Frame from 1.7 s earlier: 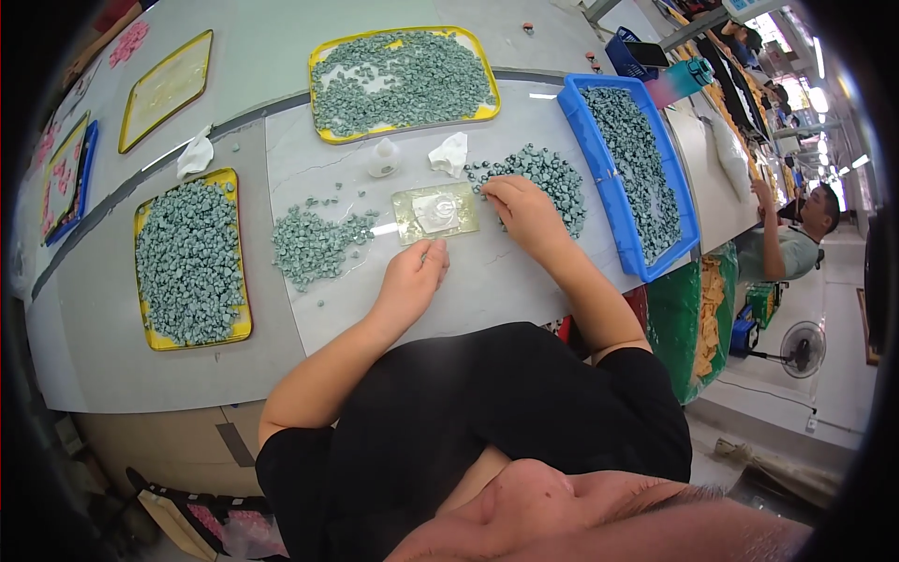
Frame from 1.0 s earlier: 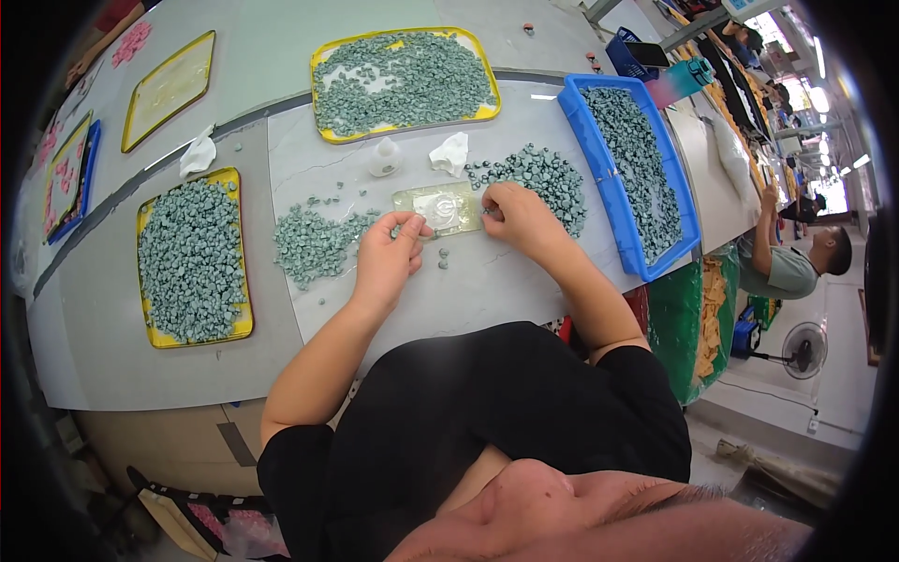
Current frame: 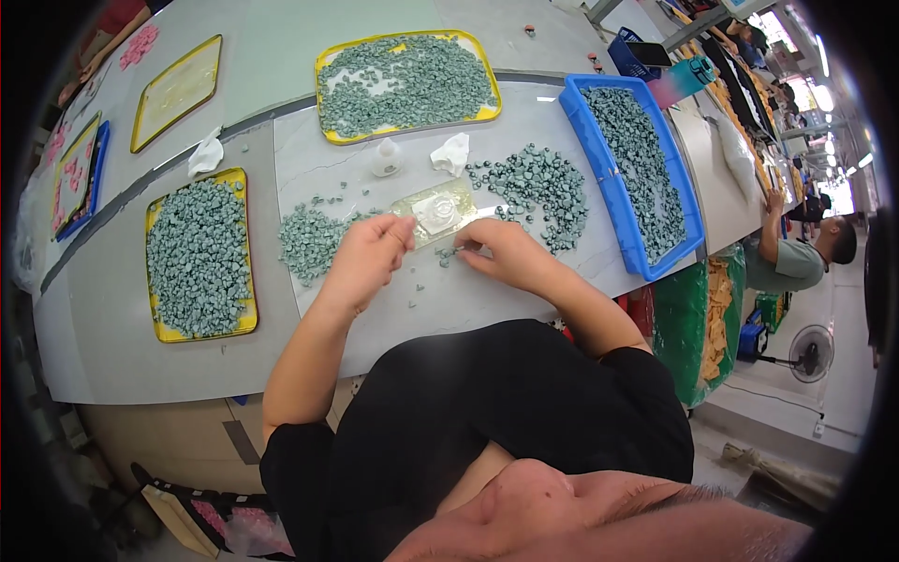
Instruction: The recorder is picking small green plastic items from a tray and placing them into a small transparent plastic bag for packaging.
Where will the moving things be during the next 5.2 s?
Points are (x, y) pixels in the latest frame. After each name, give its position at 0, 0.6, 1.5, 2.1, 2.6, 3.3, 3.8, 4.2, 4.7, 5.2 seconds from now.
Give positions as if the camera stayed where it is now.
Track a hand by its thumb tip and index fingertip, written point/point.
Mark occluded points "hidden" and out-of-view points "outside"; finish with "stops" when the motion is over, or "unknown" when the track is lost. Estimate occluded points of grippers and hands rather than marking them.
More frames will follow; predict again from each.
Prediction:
small transparent yellowish plastic bag: (435, 212) (444, 238) (473, 248) (481, 253) (497, 249) (486, 241) (482, 240) (442, 226) (377, 290) (364, 333)
handful of small green plastic pieces: hidden hidden hidden hidden hidden hidden (443, 240) (403, 234) (389, 245) (375, 257)
left hand: (411, 228)/(412, 242) (430, 327)/(426, 321) (347, 303)/(341, 286) (420, 297)/(441, 259) (405, 294)/(405, 270) (449, 278)/(450, 252) (450, 218)/(464, 213) (408, 211)/(417, 203) (320, 274)/(327, 270) (297, 333)/(308, 326)
right hand: (464, 256)/(459, 244) (456, 290)/(453, 284) (410, 285)/(401, 271) (509, 284)/(505, 275) (526, 266)/(523, 258) (520, 263)/(513, 254) (523, 246)/(512, 228) (486, 238)/(476, 225) (412, 305)/(407, 295) (394, 351)/(391, 347)

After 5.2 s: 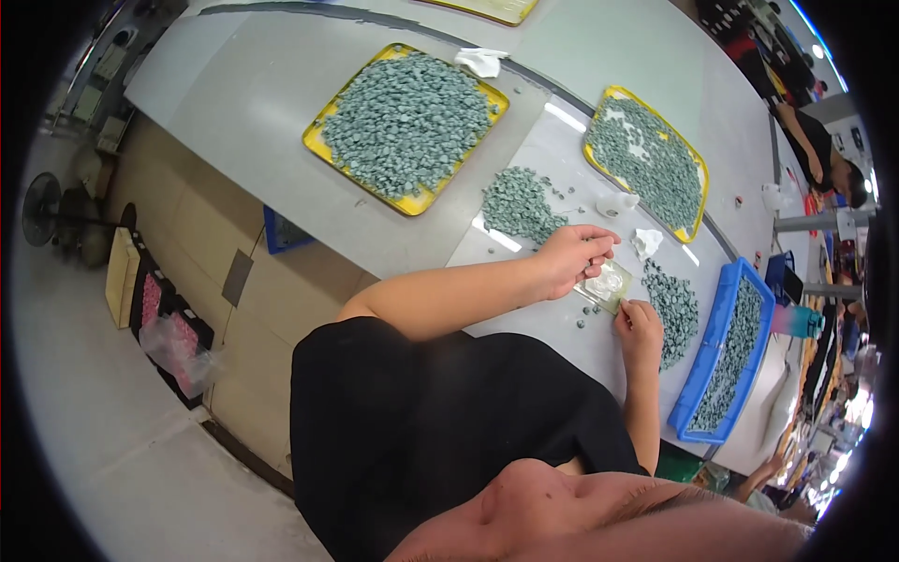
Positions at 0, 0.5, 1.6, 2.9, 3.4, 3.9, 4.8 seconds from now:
small transparent yellowish plastic bag: (604, 282) (642, 256) (631, 249) stops
small green plastic piece: hidden hidden (667, 263) (657, 265) (658, 266) (668, 265) (648, 293)
left hand: (613, 240)/(617, 244) (672, 228)/(669, 232) (676, 239)/(667, 256) (674, 250)/(661, 260) (676, 251)/(663, 262) (679, 258)/(672, 273) (669, 251)/(672, 259)
right hand: (623, 310)/(627, 305) (686, 276)/(692, 265) (681, 267)/(683, 263) (671, 265)/(681, 255) (673, 268)/(683, 256) (681, 269)/(691, 258) (685, 270)/(686, 263)

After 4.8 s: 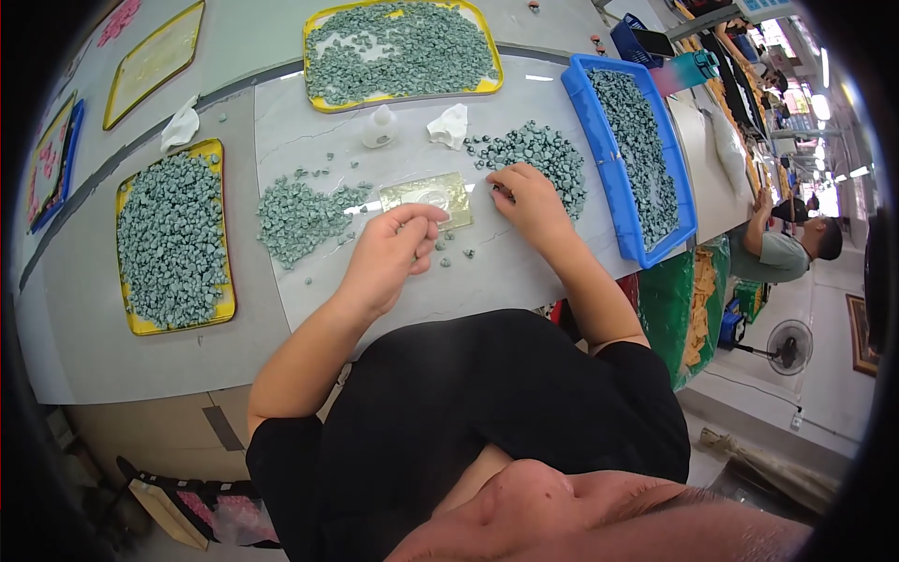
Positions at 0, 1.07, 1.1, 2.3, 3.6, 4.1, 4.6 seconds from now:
handful of small green plastic pieces: hidden (421, 242) (421, 243) (394, 239) (400, 253) (406, 253) (410, 257)
small green plastic piece: (496, 187) (463, 218) (464, 214) (446, 212) (438, 238) (441, 230) (447, 239)
left hand: (428, 217)/(443, 222) (449, 228)/(459, 231) (450, 230)/(458, 232) (413, 215)/(419, 231) (426, 235)/(426, 246) (431, 236)/(435, 245) (437, 245)/(437, 252)
right hand: (497, 189)/(493, 179) (473, 227)/(469, 212) (473, 225)/(469, 209) (456, 220)/(453, 219) (445, 243)/(443, 234) (454, 240)/(447, 224) (455, 250)/(450, 238)

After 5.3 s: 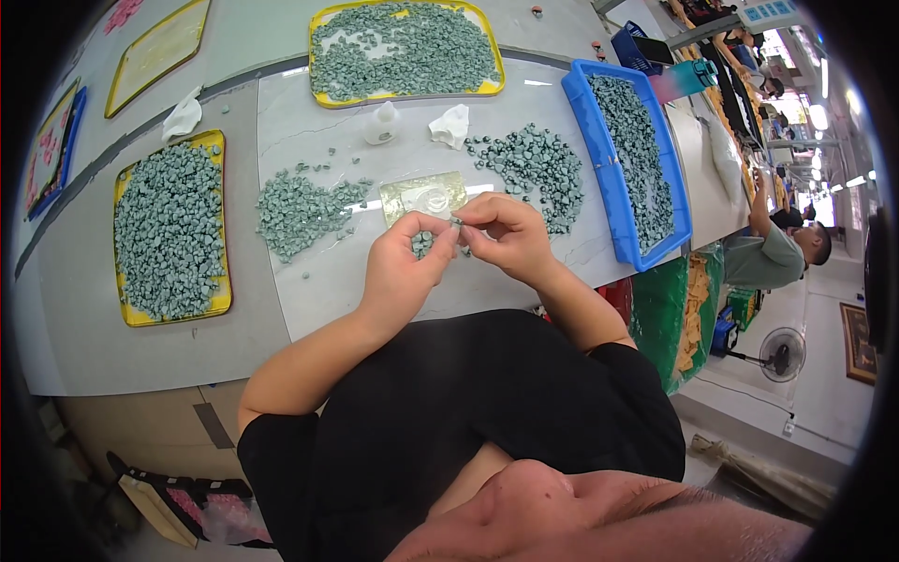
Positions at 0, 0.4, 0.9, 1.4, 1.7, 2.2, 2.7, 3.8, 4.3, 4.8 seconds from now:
small transparent yellowish plastic bag: (423, 200) (423, 200) (438, 191) (446, 193) (474, 182) (505, 170) (490, 170) (450, 177) stops
handful of small green plastic pieces: (421, 243) hidden hidden hidden hidden hidden (476, 191) (443, 201) (441, 207) (443, 226)
small green plastic piece: (455, 221) (457, 239) hidden hidden hidden hidden hidden hidden hidden hidden
small green plastic piece: hidden hidden hidden hidden hidden hidden hidden (493, 169) (491, 182) (479, 196)
left hand: (452, 234)/(450, 240) (415, 219)/(401, 223) (411, 224)/(396, 225) (406, 217)/(394, 219) (451, 202)/(450, 190) (493, 199)/(495, 176) (486, 164)/(495, 164) (464, 179)/(472, 178) (467, 191)/(472, 187) (451, 186)/(453, 205)
right hand: (464, 237)/(456, 219) (473, 246)/(464, 232) (457, 253)/(453, 231) (513, 203)/(512, 190) (539, 191)/(532, 176) (560, 177)/(559, 166) (554, 190)/(550, 172) (513, 194)/(501, 171) (502, 187)/(498, 190) (486, 206)/(490, 194)

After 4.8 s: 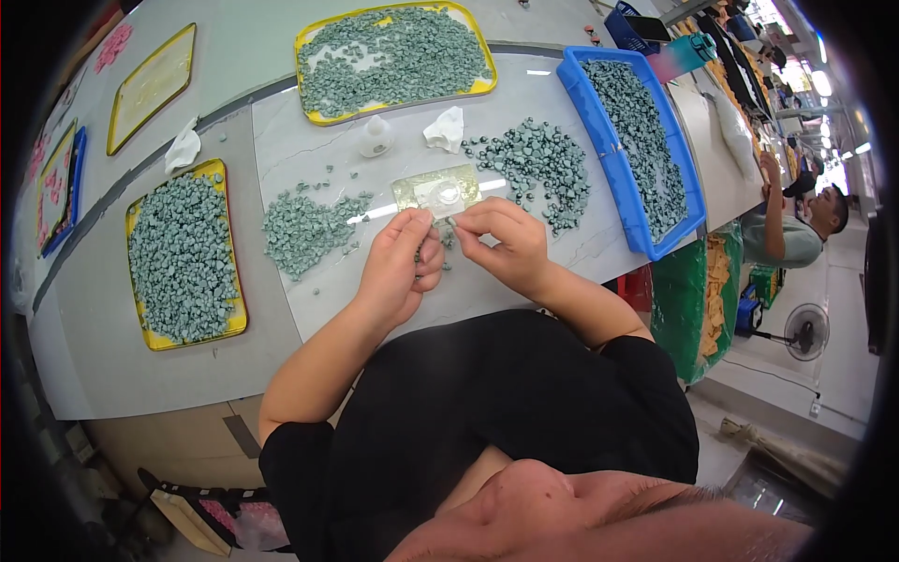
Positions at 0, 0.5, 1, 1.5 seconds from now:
small green plastic piece: (451, 221) (441, 233) (438, 233) (441, 242)
left hand: (423, 213)/(427, 232) (419, 218)/(420, 246) (423, 223)/(432, 252) (423, 236)/(433, 261)
right hand: (460, 229)/(461, 218) (452, 245)/(450, 234) (449, 251)/(447, 236) (449, 257)/(449, 248)

